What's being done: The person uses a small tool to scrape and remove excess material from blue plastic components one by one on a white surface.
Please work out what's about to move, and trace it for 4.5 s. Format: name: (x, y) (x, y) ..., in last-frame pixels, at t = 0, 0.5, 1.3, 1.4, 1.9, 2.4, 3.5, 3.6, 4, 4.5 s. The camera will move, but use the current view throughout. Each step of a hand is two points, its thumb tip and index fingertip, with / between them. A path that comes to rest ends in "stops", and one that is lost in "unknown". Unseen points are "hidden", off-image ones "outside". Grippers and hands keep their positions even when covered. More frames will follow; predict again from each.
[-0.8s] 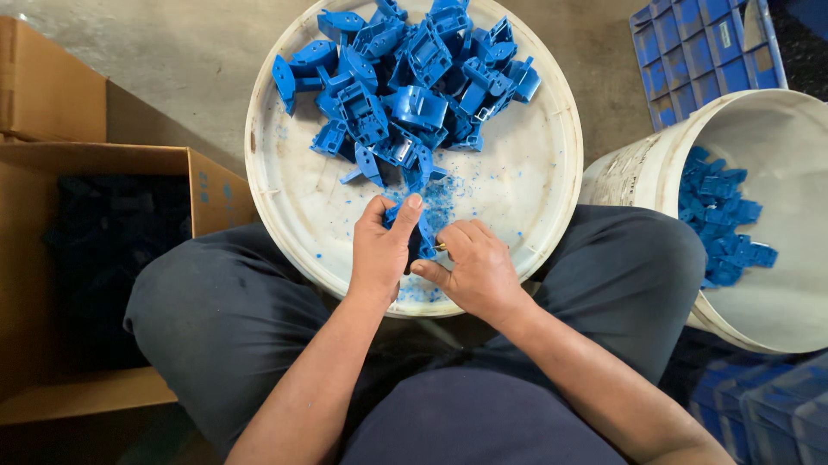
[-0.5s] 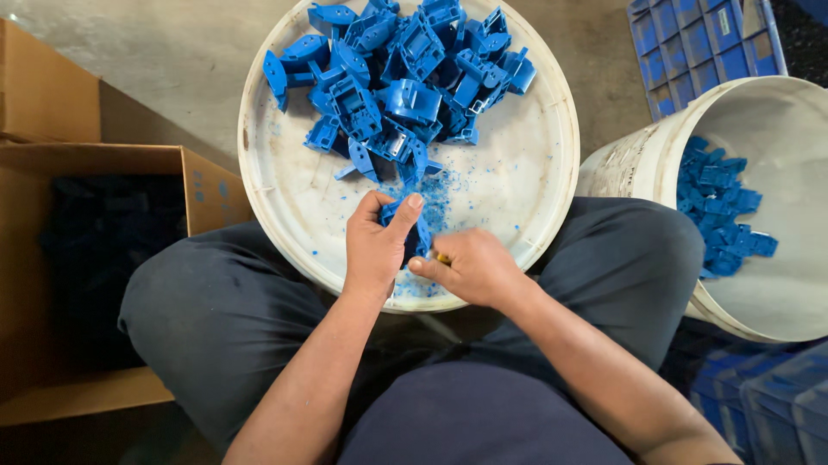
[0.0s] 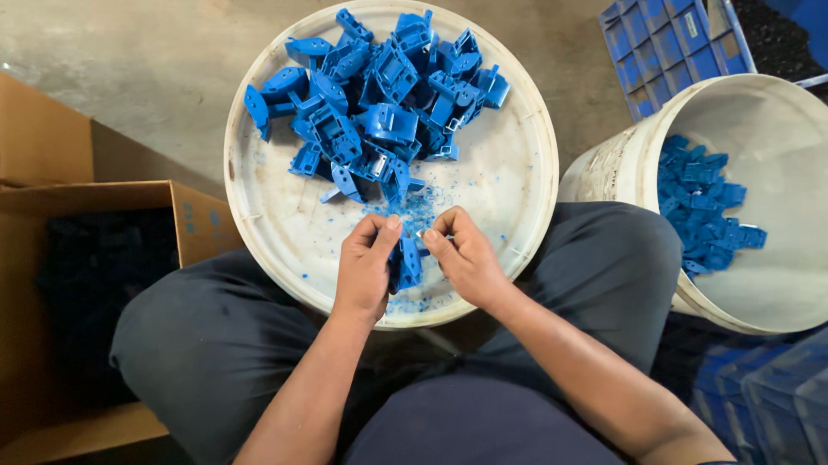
blue plastic component: (406, 262) (402, 264) (393, 256) (392, 255) (398, 257) (398, 253) (396, 244) (402, 249) (414, 257) (406, 267)
small yellow-handled scraping tool: (437, 236) (433, 249) (436, 254) (434, 254) (425, 265) (431, 276) (438, 253) (442, 251) (447, 237) (432, 254)
left hand: (393, 221)/(396, 238) (395, 224)/(396, 240) (374, 219)/(383, 231) (366, 215)/(381, 234) (367, 211)/(387, 235) (366, 213)/(387, 226) (351, 218)/(384, 223) (371, 218)/(383, 229) (396, 230)/(404, 236) (398, 227)/(394, 240)
right hand: (430, 234)/(436, 238) (422, 254)/(429, 254) (407, 277)/(420, 246) (405, 283)/(422, 251) (399, 287)/(429, 267) (405, 290)/(438, 284) (416, 270)/(424, 255) (423, 261)/(425, 251) (431, 247)/(426, 243) (405, 307)/(425, 257)

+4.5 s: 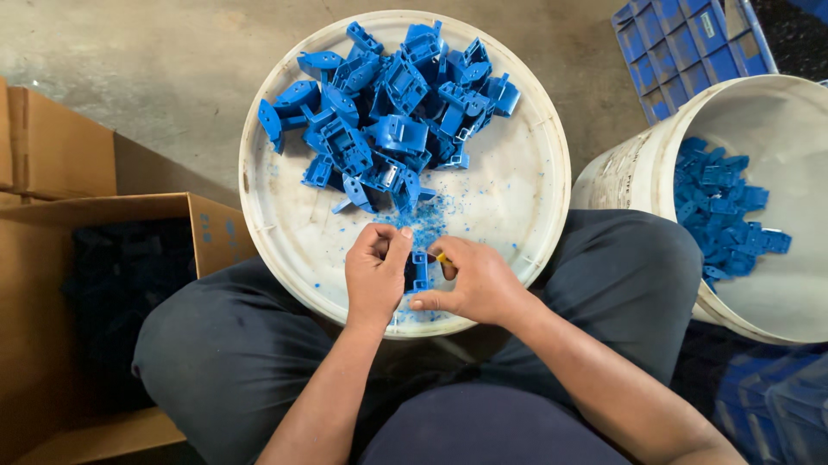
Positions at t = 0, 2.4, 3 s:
blue plastic component: (415, 271) (436, 227) (416, 275)
left hand: (407, 232)/(403, 245) (421, 203)/(413, 212) (396, 239)/(409, 250)
right hand: (414, 311)/(435, 260) (425, 244)/(455, 246) (425, 293)/(444, 262)

